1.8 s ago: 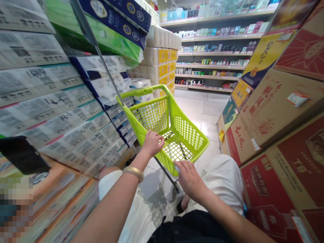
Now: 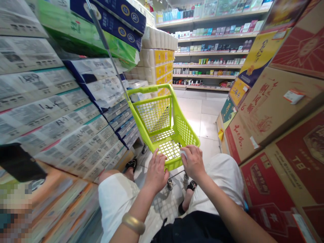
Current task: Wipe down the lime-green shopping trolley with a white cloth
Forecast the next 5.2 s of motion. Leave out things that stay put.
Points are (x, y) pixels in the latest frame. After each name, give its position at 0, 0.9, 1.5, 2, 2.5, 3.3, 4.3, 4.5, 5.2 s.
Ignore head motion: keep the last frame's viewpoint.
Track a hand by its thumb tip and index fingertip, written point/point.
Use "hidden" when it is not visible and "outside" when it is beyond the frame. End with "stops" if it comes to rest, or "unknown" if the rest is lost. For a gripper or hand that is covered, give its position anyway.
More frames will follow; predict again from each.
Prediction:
white cloth: (184, 154) (174, 159) (175, 158) (175, 158) (176, 163) (180, 156) (187, 154) (172, 162) (179, 158)
left hand: (164, 169)/(168, 160) (163, 171)/(167, 161) (168, 164)/(169, 161) (173, 157)/(171, 159) (181, 160)/(178, 164) (166, 167)/(169, 163) (163, 171)/(167, 161) (162, 172)/(165, 158) (162, 173)/(165, 157)
right hand: (183, 156)/(180, 151) (180, 158)/(176, 149) (178, 161)/(173, 153) (177, 160)/(174, 153) (180, 156)/(175, 159) (182, 163)/(177, 151) (186, 162)/(183, 149) (175, 169)/(170, 155) (180, 166)/(174, 153)

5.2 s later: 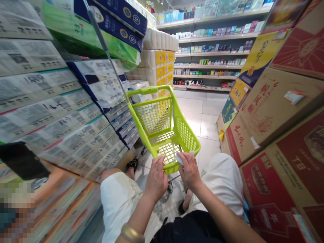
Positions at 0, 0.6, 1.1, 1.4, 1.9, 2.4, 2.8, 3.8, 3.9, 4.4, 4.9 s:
lime-green shopping trolley: (163, 131) (163, 132) (163, 132) (164, 130) (163, 126) (159, 132) (159, 134) (161, 137) stops
white cloth: (180, 158) (186, 155) (182, 158) (172, 164) (177, 160) (173, 162) (163, 164) (170, 166) (160, 168) (169, 164) (169, 167)
left hand: (162, 172)/(166, 156) (162, 173)/(166, 158) (163, 172)/(166, 157) (163, 173)/(167, 158) (159, 173)/(163, 157) (150, 174)/(153, 157) (150, 174)/(154, 159) (150, 177)/(158, 170) (150, 177)/(158, 169) (149, 177)/(157, 170) (148, 179)/(155, 173)
right hand: (180, 165)/(175, 153) (187, 162)/(183, 150) (183, 165)/(178, 153) (177, 170)/(170, 157) (181, 166)/(174, 154) (176, 168)/(169, 156) (168, 170)/(160, 160) (173, 172)/(166, 162) (166, 174)/(158, 165) (174, 170)/(167, 162) (173, 173)/(166, 163)

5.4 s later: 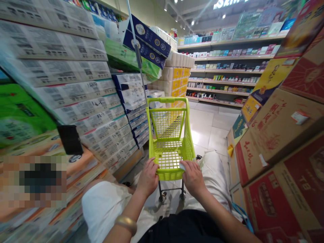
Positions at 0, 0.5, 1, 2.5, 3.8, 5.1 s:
white cloth: (183, 167) (177, 172) (169, 172) (161, 170) (168, 158) (172, 151)
left hand: (153, 174)/(159, 171) (146, 175)/(154, 172) (140, 170)/(146, 155) (160, 175)/(159, 170) (159, 175)/(157, 171) (157, 175)/(155, 172)
right hand: (186, 171)/(180, 162) (181, 177)/(174, 167) (173, 178)/(164, 170) (169, 171)/(157, 164) (173, 163)/(162, 156) (174, 158)/(164, 151)

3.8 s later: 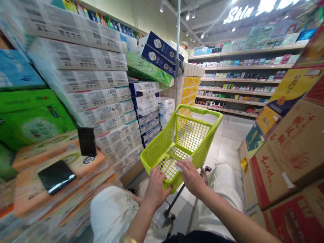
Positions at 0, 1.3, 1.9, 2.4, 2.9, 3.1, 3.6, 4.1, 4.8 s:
lime-green shopping trolley: (181, 144) (180, 146) (180, 146) (180, 148) (180, 149) stops
white cloth: (180, 167) (183, 160) (175, 171) (172, 179) (172, 181) (179, 171) (180, 169) (184, 164) (177, 175)
left hand: (169, 185)/(168, 180) (167, 184)/(165, 181) (168, 185)/(165, 182) (169, 189)/(166, 185) (168, 192)/(166, 188) stops
right hand: (184, 173)/(173, 164) (185, 167)/(175, 159) (180, 177)/(170, 168) (177, 184)/(166, 174) (179, 185)/(167, 176) (183, 178)/(173, 170) (184, 177)/(173, 169) (187, 172)/(177, 164) (182, 179)/(172, 171)

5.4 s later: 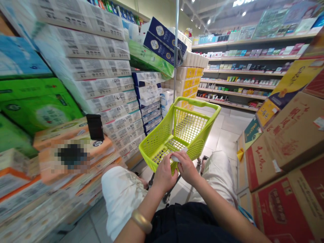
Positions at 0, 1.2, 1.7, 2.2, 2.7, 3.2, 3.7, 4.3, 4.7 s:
lime-green shopping trolley: (178, 137) (179, 140) (179, 137) (181, 138) (181, 139) (182, 139) stops
white cloth: (175, 157) (183, 150) (182, 149) (183, 149) (183, 150) (184, 147) (184, 148) (186, 148) (187, 147)
left hand: (174, 169)/(173, 155) (172, 171)/(171, 169) (172, 169)/(171, 167) (166, 168)/(167, 169) (164, 168)/(165, 170) (162, 165)/(162, 168) (161, 163)/(160, 167) (163, 164)/(163, 159) (175, 164)/(175, 155)
right hand: (180, 163)/(171, 154) (184, 156)/(176, 148) (184, 155)/(177, 147) (184, 155)/(176, 148) (185, 156)/(177, 148) (187, 153)/(180, 145) (185, 155)/(178, 146) (185, 153)/(181, 145) (187, 153)/(182, 144)

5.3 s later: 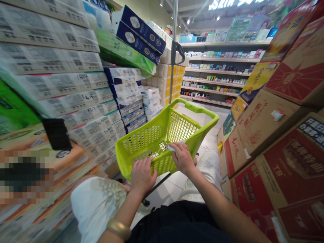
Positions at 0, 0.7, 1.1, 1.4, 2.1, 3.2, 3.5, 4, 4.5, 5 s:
white cloth: (172, 147) (164, 154) (175, 146) (164, 154) (173, 148) (176, 145) (160, 155) (163, 154) (201, 141) (171, 157)
right hand: (173, 152)/(167, 145) (167, 159)/(160, 151) (175, 152)/(170, 144) (168, 158)/(161, 151) (174, 153)/(168, 146) (177, 150)/(171, 143) (165, 159)/(156, 152) (167, 159)/(159, 151) (198, 141)/(200, 136) (172, 156)/(171, 152)

